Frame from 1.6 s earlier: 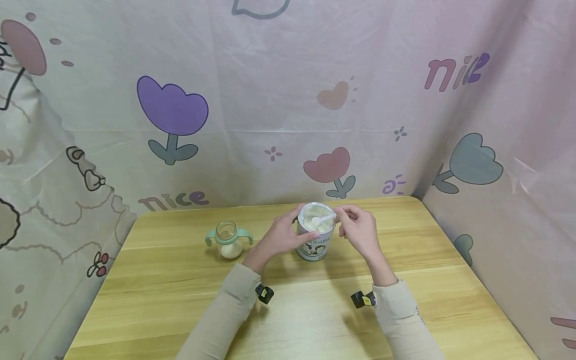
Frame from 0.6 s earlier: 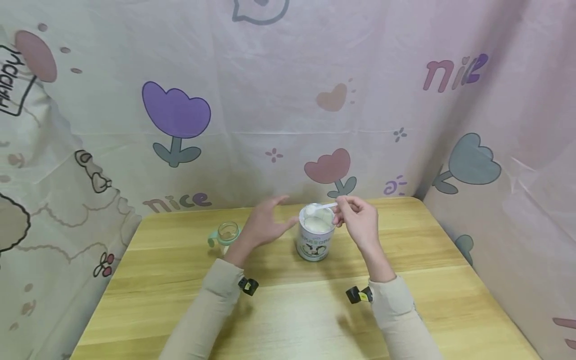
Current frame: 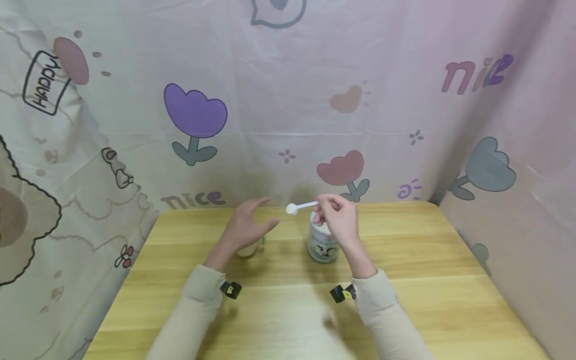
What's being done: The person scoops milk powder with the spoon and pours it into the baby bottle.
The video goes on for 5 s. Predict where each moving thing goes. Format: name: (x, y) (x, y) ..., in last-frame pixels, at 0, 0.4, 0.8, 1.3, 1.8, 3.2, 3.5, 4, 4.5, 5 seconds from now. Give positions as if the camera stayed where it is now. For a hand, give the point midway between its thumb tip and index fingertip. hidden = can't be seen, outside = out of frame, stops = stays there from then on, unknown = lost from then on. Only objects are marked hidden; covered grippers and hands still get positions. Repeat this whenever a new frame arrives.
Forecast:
white plastic measuring spoon: (304, 205) (288, 208) (274, 209) (262, 211) (253, 218) (249, 222) stops
left hand: (268, 210) (252, 215) (240, 220) (236, 226) stops
right hand: (311, 199) (294, 201) (278, 202) (265, 206) (254, 213) (251, 223) (252, 223) (255, 224) stops

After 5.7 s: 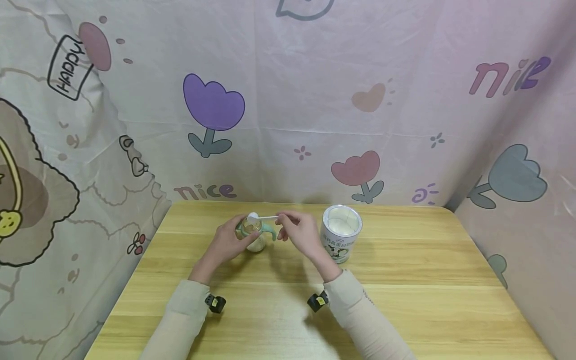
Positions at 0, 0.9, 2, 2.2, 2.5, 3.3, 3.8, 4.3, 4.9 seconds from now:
white plastic measuring spoon: (265, 218) (289, 205) (333, 202) (341, 204) (349, 206) (353, 216) (351, 219) (347, 223) (347, 229)
left hand: (248, 225) (258, 213) (305, 208) (313, 210) (322, 214) (331, 220) stops
right hand: (271, 217) (295, 205) (343, 201) (351, 203) (360, 207) (358, 216) (352, 218) (346, 222) (344, 226)

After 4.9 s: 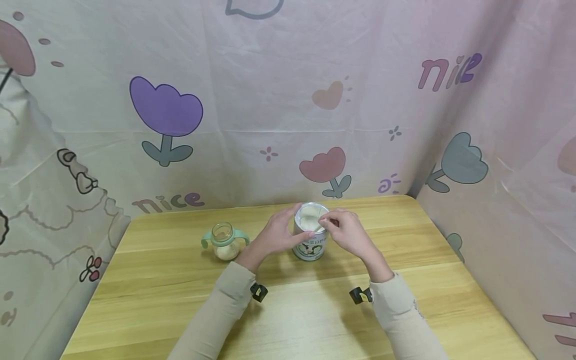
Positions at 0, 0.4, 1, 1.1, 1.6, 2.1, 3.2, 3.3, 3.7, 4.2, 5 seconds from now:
white plastic measuring spoon: (319, 227) (318, 226) (317, 227) (317, 227) (318, 224) (324, 219) (322, 208) (319, 207) (306, 206) (288, 207) (262, 210)
left hand: (303, 219) (304, 219) (303, 219) (304, 219) (303, 219) (303, 219) (295, 212) (291, 211) (278, 208) (257, 210) (227, 222)
right hand: (315, 224) (314, 225) (312, 229) (312, 229) (315, 223) (326, 211) (328, 200) (325, 199) (312, 198) (292, 198) (265, 203)

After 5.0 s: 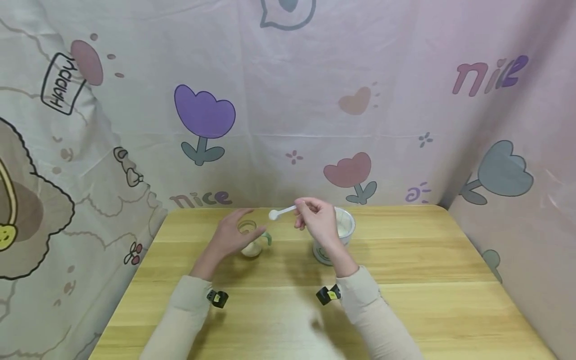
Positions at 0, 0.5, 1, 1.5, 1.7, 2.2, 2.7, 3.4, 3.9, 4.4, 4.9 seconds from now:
white plastic measuring spoon: (284, 210) (267, 215) (259, 218) (257, 221) stops
left hand: (252, 219) (241, 227) stops
right hand: (288, 203) (269, 209) (259, 214) (258, 218) (258, 219) (257, 223) (256, 225) (256, 225) (257, 225) (257, 224) (260, 222)

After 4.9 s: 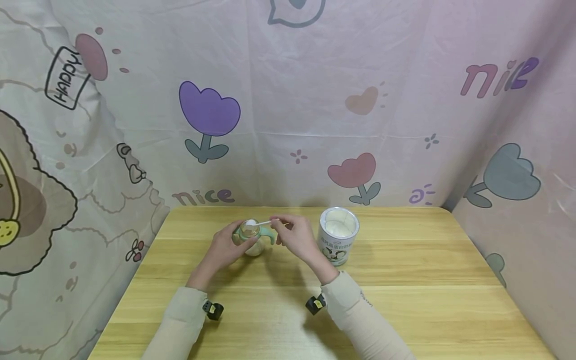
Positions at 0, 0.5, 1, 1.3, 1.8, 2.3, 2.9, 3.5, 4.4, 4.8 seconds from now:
white plastic measuring spoon: (261, 223) (266, 222) (278, 215) (289, 213) (307, 210) (320, 208) (335, 210) (344, 215) (343, 222) (343, 224)
right hand: (264, 221) (271, 216) (285, 208) (295, 206) (316, 203) (330, 201) (345, 203) (353, 208) (351, 215) (349, 215)

